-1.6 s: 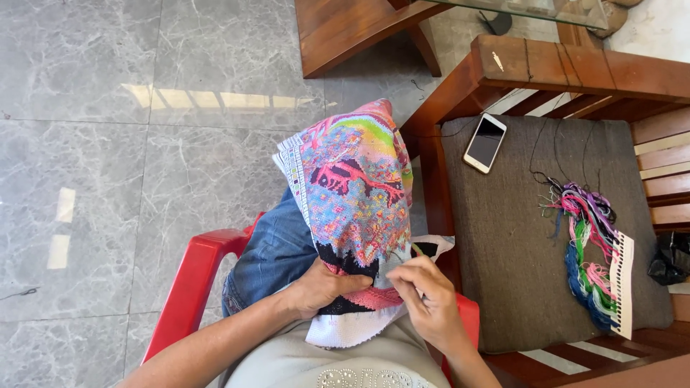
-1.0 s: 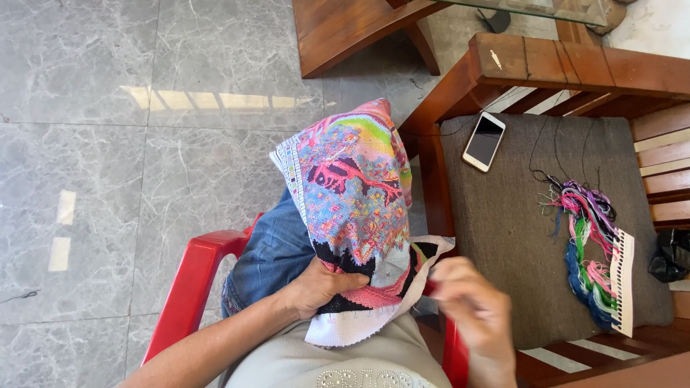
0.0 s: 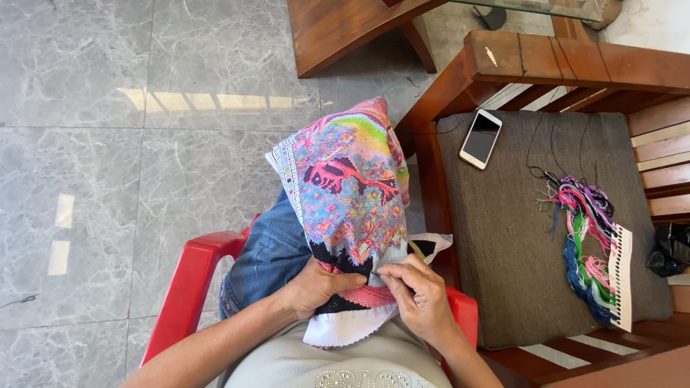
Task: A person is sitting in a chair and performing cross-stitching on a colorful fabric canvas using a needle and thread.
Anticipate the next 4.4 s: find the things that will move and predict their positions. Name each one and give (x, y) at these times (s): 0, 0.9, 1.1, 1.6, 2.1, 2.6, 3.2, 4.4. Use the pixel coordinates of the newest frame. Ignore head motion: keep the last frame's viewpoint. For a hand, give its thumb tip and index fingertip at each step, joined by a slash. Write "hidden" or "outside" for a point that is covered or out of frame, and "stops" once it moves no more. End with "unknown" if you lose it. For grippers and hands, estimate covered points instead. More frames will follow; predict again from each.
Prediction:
needle with black thread: (376, 274) (375, 273) (374, 271) (370, 269) (367, 269) (379, 271) (380, 264) (406, 232)
right hand: (384, 277)/(380, 270) (384, 277)/(376, 271) (383, 275)/(376, 271) (380, 270)/(375, 270) (375, 270)/(371, 267) (385, 268)/(385, 271) (385, 269)/(381, 262) (419, 235)/(412, 235)

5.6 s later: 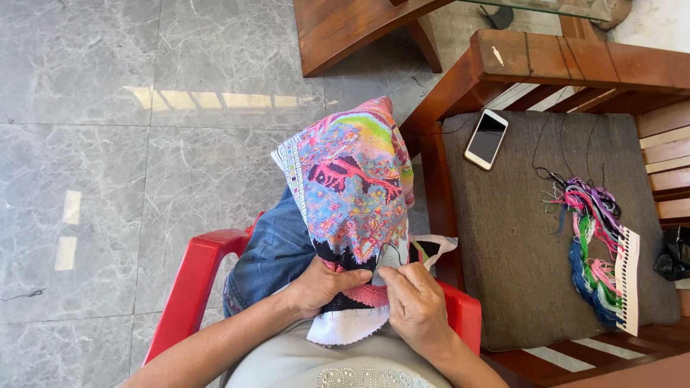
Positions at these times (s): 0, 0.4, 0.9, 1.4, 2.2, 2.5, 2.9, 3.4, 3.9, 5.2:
needle with black thread: (378, 268) (377, 268) (375, 264) (377, 266) (385, 262) (390, 265) (391, 271) (366, 302) (380, 342) (386, 273)
left hand: (371, 274)/(375, 252) (370, 275)/(374, 252) (372, 268)/(381, 252) (368, 269)/(379, 256) (375, 276)/(383, 255) (377, 286)/(385, 265) (377, 300)/(385, 269) (376, 302)/(372, 288) (372, 298)/(378, 277) (372, 298)/(377, 276)
right hand: (392, 274)/(383, 269) (387, 270)/(382, 266) (383, 262)/(376, 269) (382, 265)/(375, 273) (392, 266)/(386, 255) (397, 277)/(393, 256) (396, 284)/(391, 269) (376, 318)/(374, 316) (391, 373)/(381, 365) (405, 281)/(391, 273)

